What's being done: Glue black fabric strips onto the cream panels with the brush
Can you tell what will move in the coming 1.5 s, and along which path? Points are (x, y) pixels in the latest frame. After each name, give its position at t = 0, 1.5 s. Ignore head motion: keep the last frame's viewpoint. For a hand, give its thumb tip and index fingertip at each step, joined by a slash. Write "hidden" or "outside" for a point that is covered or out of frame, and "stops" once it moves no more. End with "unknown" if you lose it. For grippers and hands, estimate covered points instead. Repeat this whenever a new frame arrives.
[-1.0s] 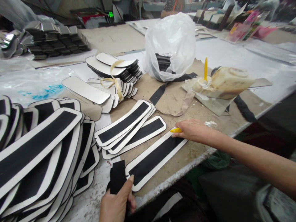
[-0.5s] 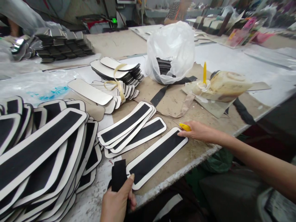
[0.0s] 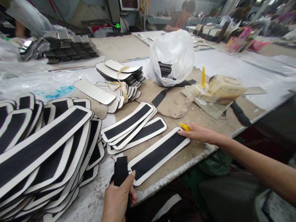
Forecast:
yellow-handled glue brush: (185, 127) (204, 149)
bunch of black fabric strips: (121, 170) (112, 184)
long cream panel with black strip: (159, 155) (162, 163)
left hand: (136, 169)/(133, 192) (124, 178)/(124, 174)
right hand: (177, 133)/(184, 135) (184, 142)/(195, 146)

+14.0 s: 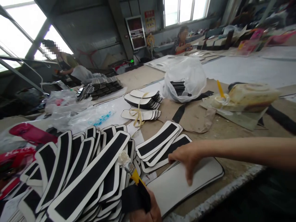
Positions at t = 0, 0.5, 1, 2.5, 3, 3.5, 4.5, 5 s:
yellow-handled glue brush: (132, 171) hidden hidden hidden hidden (112, 213) (150, 162) (185, 169)
bunch of black fabric strips: (135, 199) hidden hidden hidden hidden outside (145, 171) (142, 173)
small stack of short cream panels with black strips: (162, 145) (162, 147) (161, 144) hidden (24, 182) outside hidden hidden
stack of plain cream panels: (185, 183) (185, 183) (185, 183) (185, 183) (185, 183) (185, 183) (178, 157) (179, 156)
right hand: (194, 188)/(172, 166) (167, 142)/(158, 129) (167, 141)/(162, 130) unknown

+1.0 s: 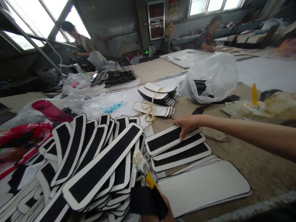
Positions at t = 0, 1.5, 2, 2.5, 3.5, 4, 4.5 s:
yellow-handled glue brush: hidden hidden hidden (120, 205) (163, 162) (213, 183) (284, 183)
bunch of black fabric strips: hidden hidden hidden outside (158, 170) (154, 172) (150, 175)
small stack of short cream panels with black strips: (176, 145) hidden (45, 157) (22, 186) hidden hidden hidden
stack of plain cream panels: (203, 185) (203, 185) (203, 185) (203, 185) (191, 161) stops

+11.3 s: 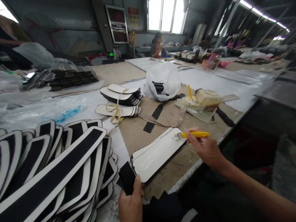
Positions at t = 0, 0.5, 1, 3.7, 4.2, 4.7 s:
yellow-handled glue brush: (191, 134) (185, 152) (175, 165) hidden (148, 156) (145, 155)
bunch of black fabric strips: (128, 178) (126, 179) (125, 181) hidden (119, 194) (126, 180)
single black fabric strip: hidden hidden hidden hidden (178, 163) (172, 153)
right hand: (188, 134)/(187, 134) (182, 153)/(176, 148) (171, 168)/(165, 162) unknown

